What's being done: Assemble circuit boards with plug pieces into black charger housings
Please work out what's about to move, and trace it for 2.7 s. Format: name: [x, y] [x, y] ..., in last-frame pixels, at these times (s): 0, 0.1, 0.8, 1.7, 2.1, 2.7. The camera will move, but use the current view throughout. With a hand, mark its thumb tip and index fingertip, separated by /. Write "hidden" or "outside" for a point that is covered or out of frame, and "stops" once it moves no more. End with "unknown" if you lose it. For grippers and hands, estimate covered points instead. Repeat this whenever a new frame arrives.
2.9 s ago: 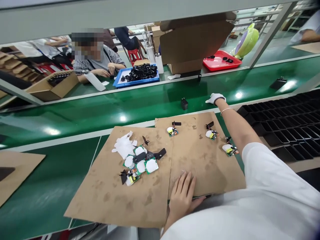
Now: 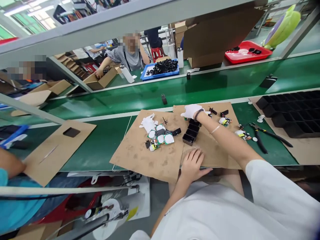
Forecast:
black charger housing: hidden hidden hidden [186, 145] [198, 155] [206, 161]
circuit board with plug piece: [204, 121] [208, 122] [234, 129] [228, 142] [227, 145] [232, 148]
left hand: [212, 169]/[204, 154] [211, 169]/[204, 154] [203, 160]/[204, 157] [193, 148]/[182, 138] [205, 160]/[196, 144] [215, 166]/[205, 156]
right hand: [182, 116]/[185, 113] [181, 116]/[184, 112] [227, 141]/[225, 135] [222, 149]/[222, 144] [229, 147]/[232, 138] [243, 147]/[235, 140]

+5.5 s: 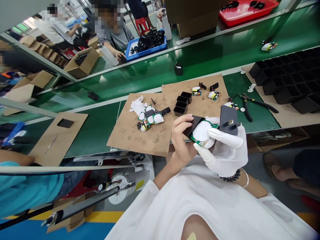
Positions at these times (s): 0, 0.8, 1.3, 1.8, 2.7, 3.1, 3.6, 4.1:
black charger housing: [193, 127] [191, 128] [192, 125] [200, 126] [198, 130] [198, 130] stops
circuit board with plug piece: hidden hidden [198, 129] [204, 126] [202, 128] [203, 128] stops
left hand: [197, 133]/[193, 126] [196, 133]/[190, 127] [198, 128]/[191, 123] [208, 128]/[199, 120] [209, 135]/[200, 121] [209, 135]/[202, 123] stops

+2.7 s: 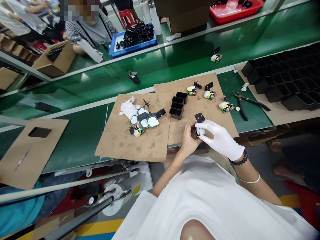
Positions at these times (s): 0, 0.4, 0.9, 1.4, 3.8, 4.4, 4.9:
black charger housing: [195, 132] [196, 132] [196, 133] [198, 132] [207, 147] [207, 148] [205, 149]
circuit board with plug piece: [200, 130] [201, 130] [201, 131] [203, 130] hidden [232, 159] [224, 158]
left hand: [207, 136]/[197, 123] [207, 137]/[200, 125] [207, 137]/[201, 125] [208, 138]/[202, 123] [221, 159]/[215, 133] [222, 160]/[215, 129] [225, 165]/[217, 131]
right hand: [203, 134]/[194, 127] [201, 136]/[198, 128] [203, 135]/[198, 129] [206, 136]/[203, 127] unknown

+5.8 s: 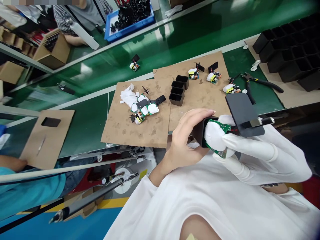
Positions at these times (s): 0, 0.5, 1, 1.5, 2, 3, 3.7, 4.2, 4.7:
black charger housing: [201, 132] [198, 126] [192, 105] [194, 103] [197, 103] [216, 107] [199, 132] [197, 121] [193, 119]
circuit board with plug piece: [217, 136] [209, 129] [195, 103] [196, 107] [196, 106] [211, 103] [202, 130] hidden hidden
circuit board with plug piece: [134, 66] [134, 66] [134, 66] [134, 66] [94, 43] hidden [197, 85] stops
left hand: [224, 149]/[214, 112] [217, 139]/[208, 109] [180, 102]/[176, 87] [127, 69]/[111, 60] [115, 75]/[108, 71] [201, 100]/[206, 86] [211, 148]/[196, 116] [206, 122]/[192, 105] [207, 121]/[183, 101]
right hand: [221, 149]/[219, 142] [212, 138]/[209, 134] [194, 116]/[194, 103] [197, 114]/[195, 106] [198, 113]/[195, 108] [207, 110]/[208, 106] [206, 144]/[208, 123] [204, 115]/[195, 113] [200, 120]/[190, 117]

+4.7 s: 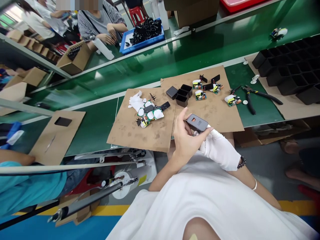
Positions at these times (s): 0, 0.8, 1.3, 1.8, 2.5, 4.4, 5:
black charger housing: [197, 124] [204, 48] [193, 51] stops
circuit board with plug piece: [279, 33] [279, 33] hidden hidden [217, 111] hidden hidden
left hand: [209, 127]/[188, 108] [187, 127]/[190, 124] [187, 131]/[191, 128] [188, 123]/[190, 119] [192, 120]/[185, 112] [196, 122]/[187, 120] [194, 119]/[191, 118]
right hand: [203, 126]/[193, 123] [205, 59]/[205, 56] unknown

